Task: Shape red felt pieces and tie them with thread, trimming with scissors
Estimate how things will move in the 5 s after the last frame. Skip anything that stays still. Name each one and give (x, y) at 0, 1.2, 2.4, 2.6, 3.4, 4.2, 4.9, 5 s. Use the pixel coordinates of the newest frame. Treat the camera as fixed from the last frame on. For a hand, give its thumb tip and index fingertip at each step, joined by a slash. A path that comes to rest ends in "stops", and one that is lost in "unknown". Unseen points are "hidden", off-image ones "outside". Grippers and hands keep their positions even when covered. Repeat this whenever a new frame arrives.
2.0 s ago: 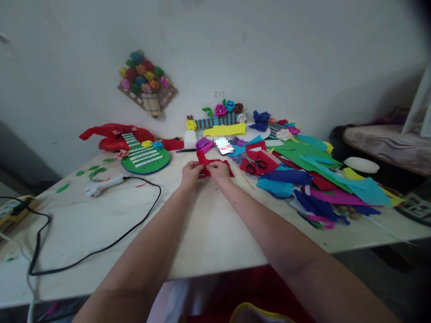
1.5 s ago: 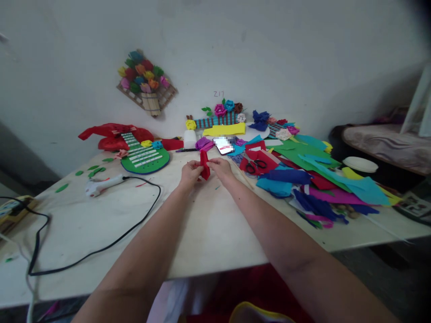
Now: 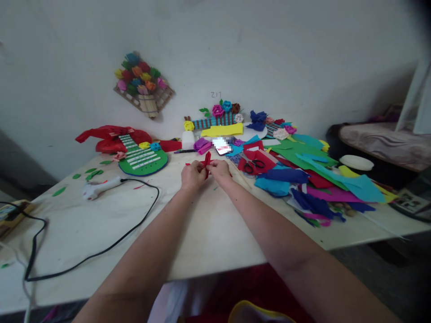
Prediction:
left hand: (204, 170)/(203, 168) (207, 163)/(206, 171) (212, 169)/(208, 174) stops
right hand: (207, 167)/(206, 168) (208, 162)/(207, 163) (207, 161)/(211, 165) (208, 161)/(211, 164) (207, 159)/(210, 163) (211, 157)/(212, 163) stops

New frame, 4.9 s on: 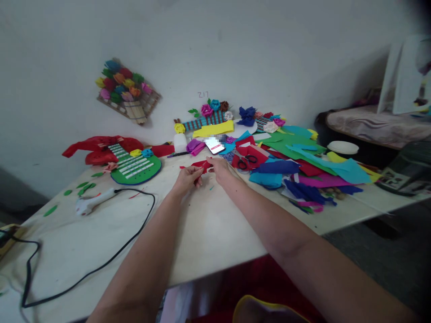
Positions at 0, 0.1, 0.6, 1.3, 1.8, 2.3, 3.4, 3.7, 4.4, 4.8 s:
red felt piece: (203, 168) (203, 168) (201, 166) (200, 166) (211, 166) (209, 178) stops
red felt piece: (183, 168) (183, 168) (183, 168) (183, 168) (183, 168) (192, 170) (197, 160) (199, 161) (190, 164) (196, 164)
left hand: (205, 169)/(203, 175) (204, 169)/(202, 174) (202, 166)/(200, 172) (198, 164)/(196, 173) (184, 167)/(184, 169) (189, 176)/(195, 174) (201, 169)/(205, 167) (195, 163)/(195, 166) (191, 165)/(191, 163) (197, 166)/(196, 163)
right hand: (206, 158)/(207, 162) (206, 157)/(206, 163) (203, 158)/(203, 163) (203, 161)/(203, 164) (211, 164)/(212, 167) (209, 176)/(207, 172) (206, 165)/(206, 164) (206, 163)/(205, 162) (196, 167)/(198, 168) (202, 164)/(202, 165)

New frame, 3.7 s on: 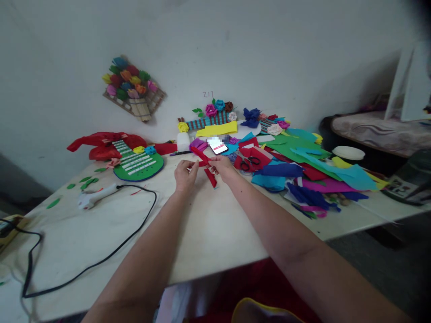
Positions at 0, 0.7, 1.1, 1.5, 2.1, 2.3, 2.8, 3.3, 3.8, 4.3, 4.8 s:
red felt piece: (202, 161) (192, 163) (199, 164) (186, 163) (186, 165) (185, 165) (183, 165) (188, 165) (191, 165) (194, 164) (196, 165)
red felt piece: (202, 163) (202, 163) (202, 163) (202, 163) (202, 163) (200, 164) (195, 161) (196, 164) (194, 169) (197, 169) (203, 164)
left hand: (198, 162)/(198, 165) (194, 164)/(194, 162) (199, 165)/(199, 163) (188, 163)/(187, 164) (188, 164)/(187, 165) (187, 164)/(186, 165) (186, 164)/(184, 165) (189, 164)/(188, 164) (193, 163)/(191, 165) (196, 163)/(194, 164) (197, 165)/(196, 164)
right hand: (209, 163)/(208, 162) (199, 166)/(200, 167) (205, 163)/(204, 165) (217, 160)/(215, 159) (208, 166)/(208, 160) (208, 165)/(209, 163) (206, 161)/(204, 160) (206, 166)/(203, 166) (202, 167)/(199, 168) (207, 167)/(206, 169) (211, 161)/(210, 161)

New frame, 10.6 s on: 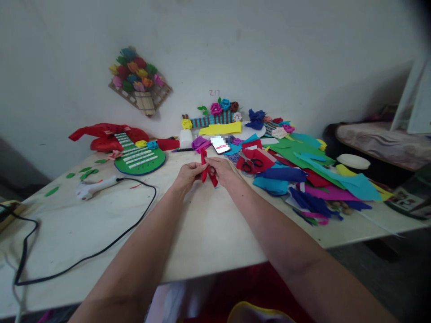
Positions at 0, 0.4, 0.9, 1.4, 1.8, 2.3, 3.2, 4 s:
left hand: (207, 165)/(204, 171) (209, 167)/(202, 172) (210, 169)/(206, 172) (209, 168)/(205, 171) (208, 165)/(205, 170) (210, 165)/(205, 171) (203, 164)/(202, 167) (199, 162)/(198, 166)
right hand: (205, 159)/(206, 162) (203, 158)/(208, 166) (202, 160)/(211, 166) (205, 160)/(209, 164) (205, 158)/(210, 163) (208, 157)/(212, 163) (214, 155)/(214, 161) (212, 175)/(212, 173)

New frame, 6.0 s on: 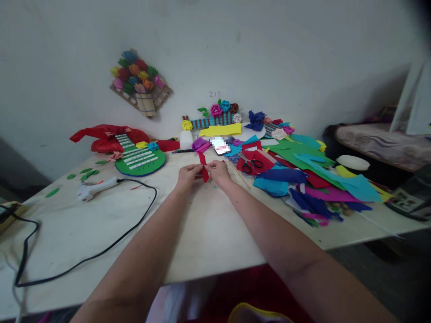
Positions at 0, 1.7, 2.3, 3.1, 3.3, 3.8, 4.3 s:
red felt piece: (223, 167) (223, 167) (223, 167) (223, 166) (224, 166) (213, 163) (208, 168)
right hand: (205, 166)/(206, 168) (226, 156)/(225, 157) (219, 168)/(225, 165) (227, 168)/(228, 164) (227, 169)/(228, 168) (214, 163)/(212, 165) (208, 168)/(208, 170)

